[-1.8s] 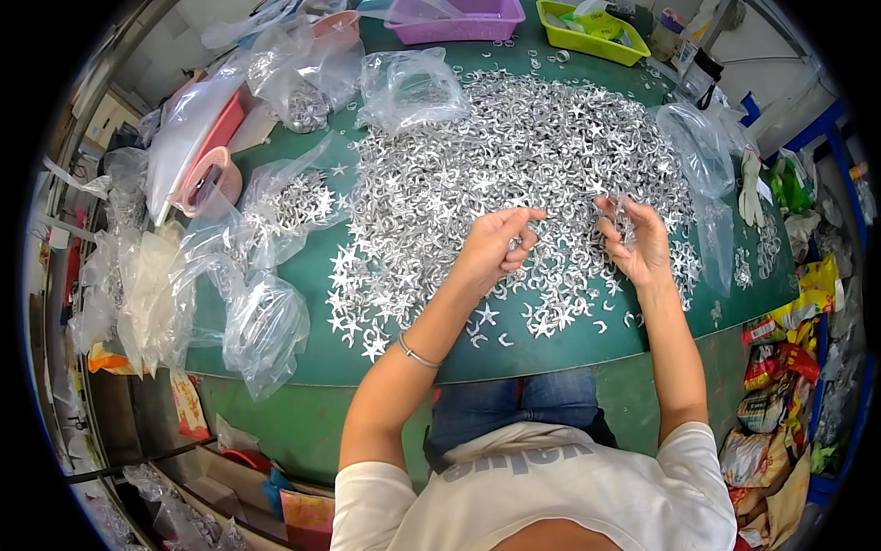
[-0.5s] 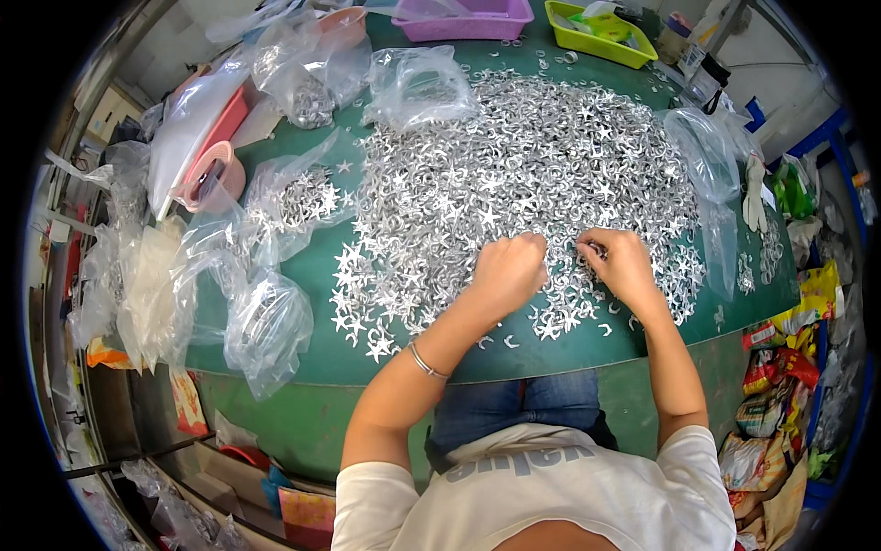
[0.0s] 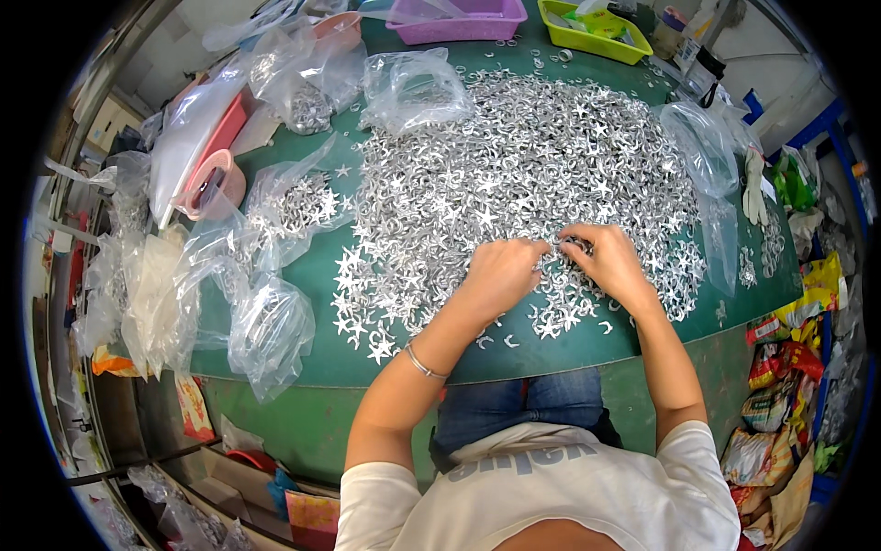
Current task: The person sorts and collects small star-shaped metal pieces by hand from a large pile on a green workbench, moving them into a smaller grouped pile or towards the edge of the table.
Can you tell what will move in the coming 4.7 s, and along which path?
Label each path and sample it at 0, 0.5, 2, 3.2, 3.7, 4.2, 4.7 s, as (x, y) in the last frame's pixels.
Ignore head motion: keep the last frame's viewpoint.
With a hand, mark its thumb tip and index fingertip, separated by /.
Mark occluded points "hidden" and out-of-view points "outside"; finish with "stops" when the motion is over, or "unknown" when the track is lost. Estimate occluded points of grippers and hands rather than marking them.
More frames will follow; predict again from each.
handful of silver metal stars: (581, 247) (596, 242) (631, 297) (628, 298) (622, 275) (615, 252) (552, 259)
left hand: (534, 274)/(540, 258) (527, 261)/(537, 249) (566, 306)/(571, 290) (566, 264)/(572, 272) (559, 265)/(570, 267) (545, 225)/(570, 247) (536, 225)/(559, 224)
right hand: (563, 248)/(563, 237) (568, 242)/(567, 239) (631, 274)/(631, 288) (618, 264)/(607, 269) (716, 149)/(716, 150) (623, 216)/(606, 220) (576, 230)/(541, 228)

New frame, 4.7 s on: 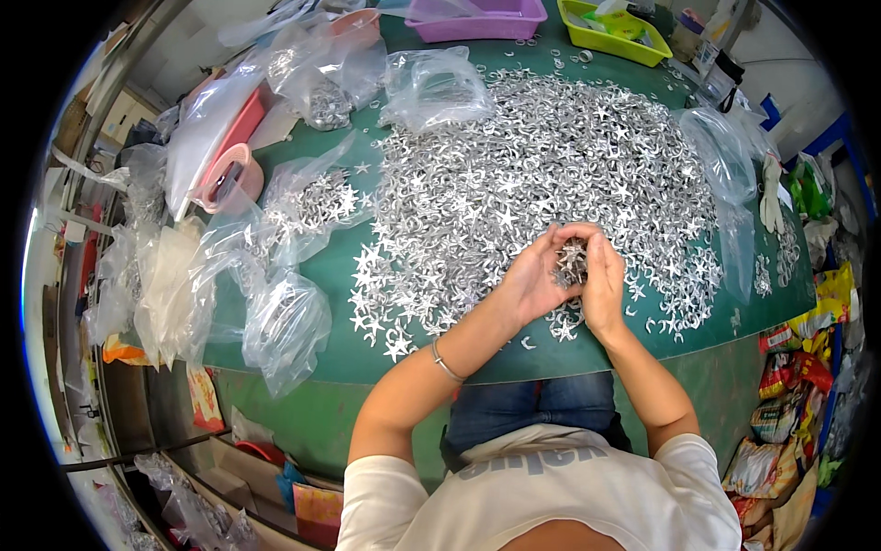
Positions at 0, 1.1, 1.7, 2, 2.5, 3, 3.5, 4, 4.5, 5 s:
left hand: (556, 226)/(579, 227) (314, 177)/(316, 179) (469, 274)/(468, 244) (481, 309)/(487, 277) (477, 328)/(486, 302) (532, 385)/(547, 362) (564, 352)/(580, 324) (561, 320)/(569, 286) (553, 339)/(567, 307) (541, 334)/(560, 308)
right hand: (596, 233)/(562, 230) (594, 224)/(579, 224) (536, 261)/(523, 248) (542, 263)/(536, 255) (569, 309)/(555, 284) (593, 353)/(591, 321) (641, 293)/(642, 289) (589, 333)/(589, 295) (601, 322)/(597, 289) (615, 270)/(614, 250)

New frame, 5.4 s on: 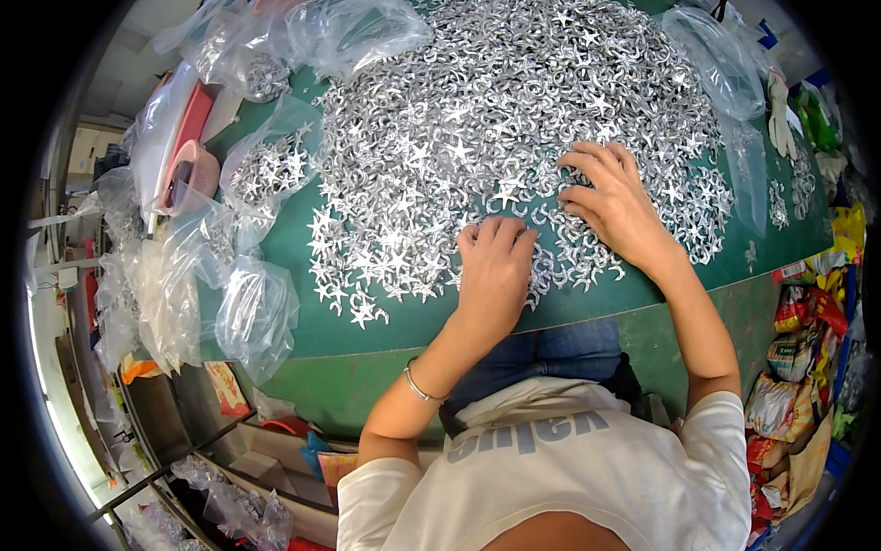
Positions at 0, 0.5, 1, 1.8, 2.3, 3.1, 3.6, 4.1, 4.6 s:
left hand: (524, 251)/(534, 233) (444, 231)/(444, 200) (521, 277)/(525, 255) (534, 309)/(549, 287) (524, 300)/(535, 280) (530, 295)/(543, 281) (571, 320)/(598, 321) (586, 307)/(617, 310) (585, 305)/(618, 311)
right hand: (573, 207)/(573, 200) (710, 172)/(714, 167) (781, 207)/(783, 206) (599, 270)/(599, 252) (697, 214)/(703, 208) (669, 246)/(668, 228) (601, 301)/(604, 252) (637, 276)/(637, 237) (625, 288)/(615, 255)

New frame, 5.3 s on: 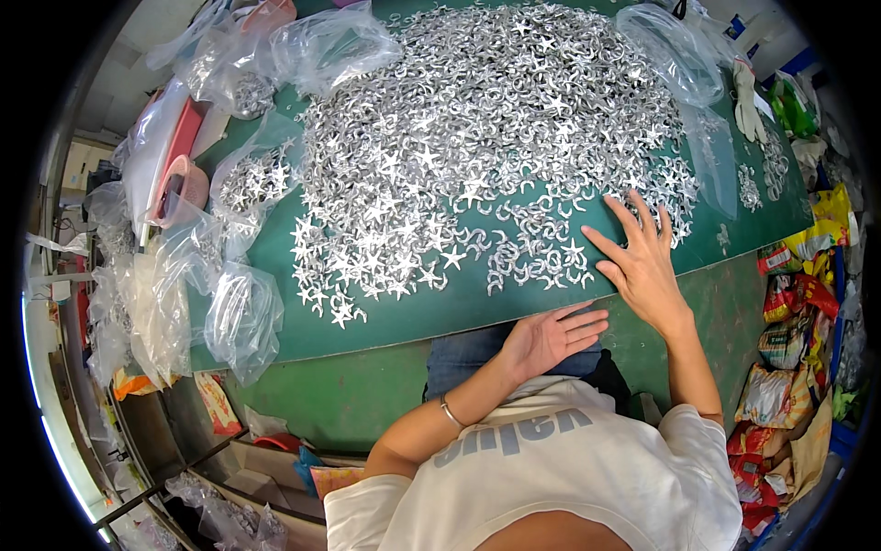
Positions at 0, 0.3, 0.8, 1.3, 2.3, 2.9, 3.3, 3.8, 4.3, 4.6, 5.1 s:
handful of silver metal crescents: (533, 247) (533, 247) (533, 247) (533, 247) (533, 247) (533, 247) (533, 250) (531, 267) (532, 325) (520, 328) (516, 321)
left hand: (558, 299)/(590, 301) (557, 296)/(592, 302) (558, 299)/(590, 301) (558, 299)/(589, 300) (565, 296)/(596, 301) (560, 294)/(596, 302) (544, 290)/(588, 297) (538, 294)/(580, 293) (529, 308)/(560, 298) (507, 308)/(542, 302) (503, 296)/(542, 289)
right hand: (599, 266)/(587, 234) (582, 284)/(575, 255) (569, 283)/(569, 273) (614, 257)/(579, 251) (631, 270)/(630, 240) (589, 302)/(595, 248) (577, 324)/(564, 274) (559, 353)/(542, 309) (530, 267)/(516, 217) (541, 317)/(523, 262) (550, 372)/(532, 323)

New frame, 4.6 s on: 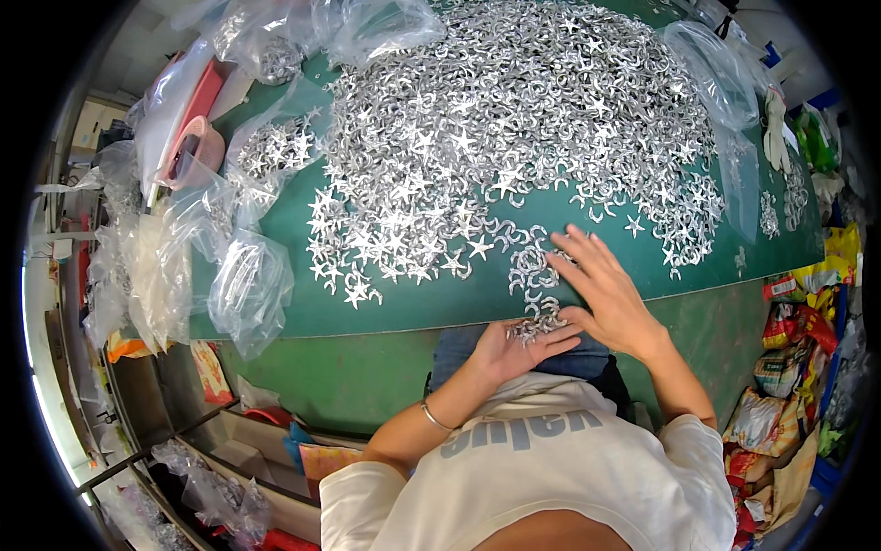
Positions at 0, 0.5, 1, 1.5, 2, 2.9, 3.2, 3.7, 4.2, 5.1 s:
handful of silver metal crescents: (538, 325) (534, 317) (518, 331) (537, 329) (526, 332) (528, 337) (466, 345) (216, 289) hidden hidden
left hand: (525, 303)/(561, 301) (521, 290)/(561, 288) (510, 299)/(543, 297) (526, 293)/(556, 292) (519, 293)/(552, 294) (526, 314)/(545, 313) (455, 325)/(480, 316) (191, 293)/(193, 272) (181, 259)/(185, 250) (503, 140)/(496, 97)
right hand: (559, 316)/(549, 259) (561, 372)/(550, 320) (536, 367)/(516, 323) (518, 297)/(501, 242) (548, 371)/(530, 327) (565, 346)/(557, 325) (582, 307)/(570, 296) (587, 281)/(573, 275) (571, 284)/(562, 281) (509, 139)/(509, 101)

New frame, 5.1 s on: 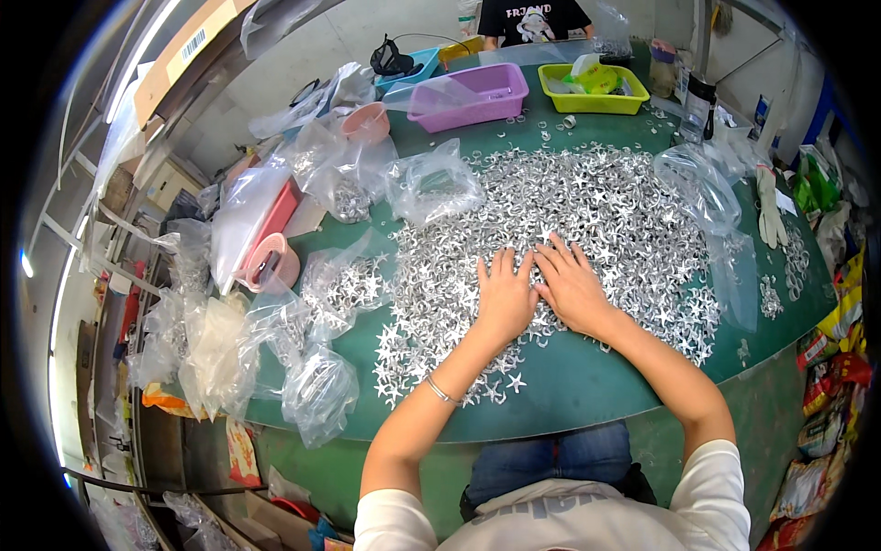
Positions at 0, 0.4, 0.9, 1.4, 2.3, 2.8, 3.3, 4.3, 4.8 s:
left hand: (534, 288)/(527, 251) (534, 298)/(531, 259) (536, 308)/(536, 275) (531, 319)/(533, 287) (559, 355)/(555, 315) (524, 379)/(527, 361) (483, 349)/(486, 329) (555, 393)/(563, 394) (574, 400)/(585, 386)
right hand: (538, 288)/(537, 255) (539, 298)/(541, 262) (545, 318)/(544, 280) (572, 332)/(566, 298) (564, 334)/(557, 293) (618, 352)/(618, 329) (579, 336)/(577, 329) (607, 362)/(606, 353) (614, 354)/(615, 353)

